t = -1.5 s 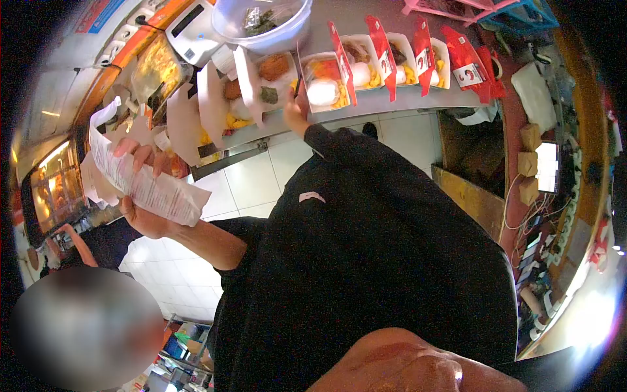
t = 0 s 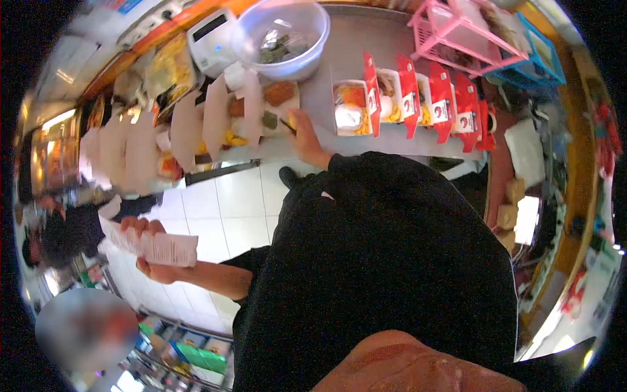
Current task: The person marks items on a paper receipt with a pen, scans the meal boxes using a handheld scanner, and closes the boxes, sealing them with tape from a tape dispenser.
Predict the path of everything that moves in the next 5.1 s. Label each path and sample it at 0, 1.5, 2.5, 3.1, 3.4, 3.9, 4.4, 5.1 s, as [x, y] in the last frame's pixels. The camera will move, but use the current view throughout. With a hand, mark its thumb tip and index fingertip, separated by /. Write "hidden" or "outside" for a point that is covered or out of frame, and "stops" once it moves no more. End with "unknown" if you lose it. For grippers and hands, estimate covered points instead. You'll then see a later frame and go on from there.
long paper receipt: [149, 244] [185, 190] [114, 229] [104, 206] [105, 218] [111, 234] [109, 222] [124, 180]
black pen: [287, 125] hidden hidden [232, 157] [218, 160] [194, 165] [237, 153] [304, 138]
red and white meal box: [278, 106] [278, 106] [294, 112] [306, 118] stops
red and white meal box: [235, 120] [235, 120] [235, 120] [232, 122] [270, 121] [263, 126] stops
red and white meal box: [200, 137] [200, 137] [200, 137] [200, 137] [200, 137] [192, 137] [234, 128] [229, 135]
left hand: [142, 260]/[123, 230] [168, 214]/[157, 160] [111, 244]/[104, 216] [101, 220]/[99, 190] [106, 234]/[101, 206] [109, 249]/[102, 220] [108, 238]/[104, 206] [117, 196]/[119, 158]
right hand: [291, 128]/[293, 109] [455, 108]/[472, 98] [299, 142]/[300, 138] [242, 151]/[238, 139] [277, 152]/[275, 145] [199, 159]/[199, 154] [229, 154]/[229, 149] [293, 142]/[295, 139]

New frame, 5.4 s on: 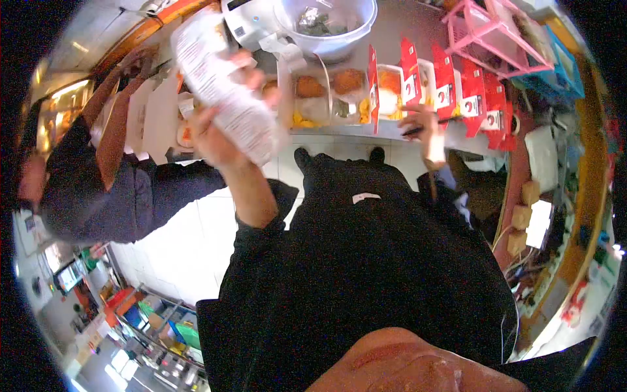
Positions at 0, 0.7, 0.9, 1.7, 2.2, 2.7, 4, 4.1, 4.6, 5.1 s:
long paper receipt: [227, 86] [488, 75] [481, 72] [503, 86] [470, 71] [428, 68] [193, 121] [194, 137] [196, 179] [185, 186]
black pen: [412, 131] [492, 151] [485, 167] [512, 150] [504, 148] [503, 138] [405, 128] [365, 144] [331, 173] [344, 147]
left hand: [206, 115]/[221, 54] [503, 50]/[540, 35] unknown
right hand: [432, 106]/[405, 109] [479, 145]/[486, 151] [463, 158]/[471, 158] [479, 124]/[478, 104] [457, 112]/[454, 111] [476, 100]/[452, 97] [389, 129]/[378, 109] [364, 145]/[354, 127] [340, 174]/[327, 157] [344, 157]/[346, 151]

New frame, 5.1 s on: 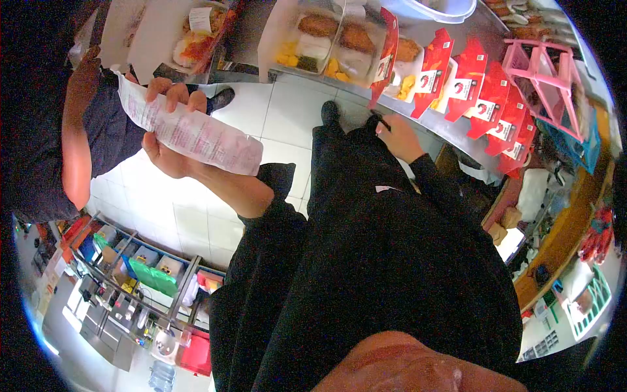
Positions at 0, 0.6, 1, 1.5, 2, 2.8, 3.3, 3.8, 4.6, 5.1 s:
long paper receipt: [189, 130] [242, 110] [294, 93] [291, 196] [353, 330] [581, 227] [579, 242] [585, 242] [585, 156] [598, 154]
black pen: [381, 121] [351, 96] [358, 96] [358, 78] [376, 82] [556, 258] [556, 272] [562, 276] [590, 217] [569, 156]
red and white meal box: [403, 71] [395, 66] [391, 64] [389, 57] [390, 53] hidden hidden hidden hidden hidden
left hand: [147, 145]/[133, 77] [206, 117]/[206, 38] [248, 100]/outside [244, 262]/outside unknown
right hand: [378, 131]/[380, 124] [354, 103]/[352, 89] [363, 104]/[357, 92] [372, 81]/[366, 68] [382, 90]/[380, 80] [535, 239]/[541, 222] [575, 289]/[570, 234] [558, 251]/[575, 241] [588, 202]/[593, 196] [567, 159]/[569, 158]

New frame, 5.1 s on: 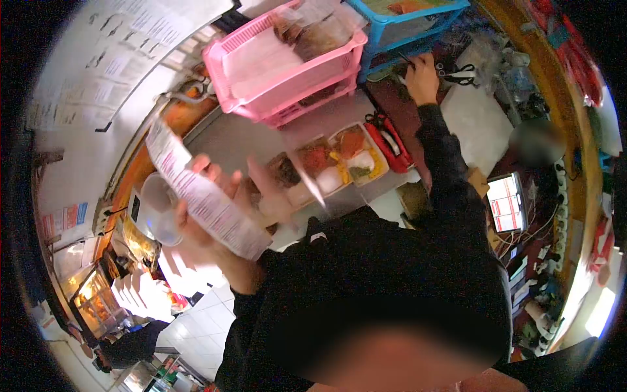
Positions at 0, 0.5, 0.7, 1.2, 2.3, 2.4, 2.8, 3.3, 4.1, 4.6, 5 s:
long paper receipt: [204, 194] [204, 207] [200, 215] [182, 249] [174, 334] [171, 341] [178, 347] [173, 344] [168, 345] stops
black pen: [406, 59] hidden hidden hidden hidden hidden [210, 265] [199, 269] [205, 344] [207, 349] [205, 355]
small clear sauce packet: hidden hidden hidden hidden [276, 155] [233, 202] [206, 262] hidden hidden hidden hidden
left hand: [180, 213]/[186, 149] [182, 213]/[179, 170] [177, 228]/[178, 182] [166, 260]/[157, 208] [162, 338]/[156, 316] [163, 348]/[152, 325] [171, 355]/[157, 337] [167, 348]/[157, 336] [152, 357]/[140, 345] [153, 355]/[143, 346] [154, 353]/[145, 342]
right hand: [409, 65]/[410, 57] [381, 66]/[379, 63] [380, 62]/[380, 59] [380, 61]/[382, 58] [278, 157]/[275, 150] [230, 205]/[230, 194] [209, 263]/[206, 260] [200, 274]/[199, 268] [201, 343]/[198, 337] [202, 345]/[193, 340] [202, 352]/[186, 341]

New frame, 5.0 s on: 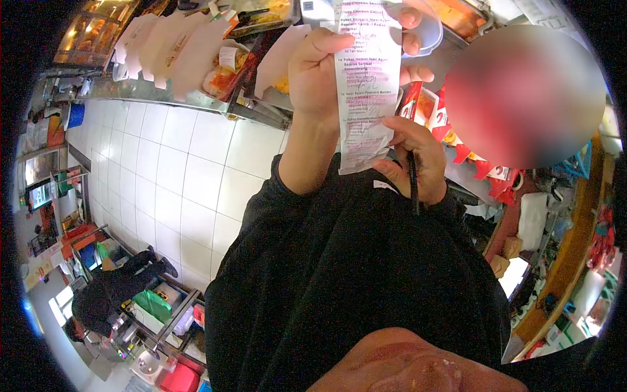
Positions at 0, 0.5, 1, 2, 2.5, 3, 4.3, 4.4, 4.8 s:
long paper receipt: [368, 78] [374, 83] [374, 89] [413, 99] [439, 98] [431, 104] [242, 123] [239, 124] [257, 110]
black pen: [412, 178] [414, 183] [418, 188] [458, 191] [472, 192] [465, 198] [313, 136] [308, 135] [362, 84]
left hand: [333, 36]/[404, 14] [344, 41]/[402, 12] [347, 42]/[402, 27] [379, 46]/[453, 52] [402, 108]/[472, 86] [402, 116]/[443, 76] [222, 129]/[228, 94] [220, 134]/[222, 98] [238, 119]/[253, 83]
right hand: [372, 168]/[380, 122] [374, 169]/[382, 122] [373, 169]/[387, 122] [416, 151]/[444, 143] [432, 146]/[463, 142] [426, 146]/[455, 146] [325, 150]/[314, 142] [318, 147]/[306, 141] [338, 80]/[335, 82]

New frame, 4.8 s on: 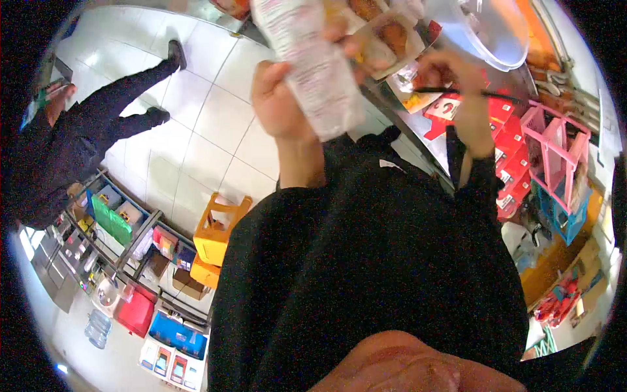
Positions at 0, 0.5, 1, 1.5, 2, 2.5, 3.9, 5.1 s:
long paper receipt: [312, 61] [557, 160] [562, 153] [581, 187] [590, 216] [588, 259] [592, 229] [159, 128]
black pen: [465, 93] [563, 240] [567, 230] [580, 250] [564, 257] [554, 283] hidden [419, 36]
small orange sauce packet: hidden hidden hidden hidden hidden hidden [586, 240] [421, 38]
left hand: [276, 65]/[318, 14] [546, 129]/[591, 126] [565, 137]/[587, 142] [587, 164]/[605, 176] [601, 200]/[609, 210] [593, 258]/[591, 261] [599, 245]/[610, 205] [127, 168]/[105, 90]
right hand: [443, 73]/[425, 63] [545, 211]/[562, 197] [548, 187]/[560, 186] [578, 234]/[583, 228] [566, 241]/[569, 235] [559, 272]/[559, 264] [585, 243]/[586, 238] [414, 41]/[422, 29]

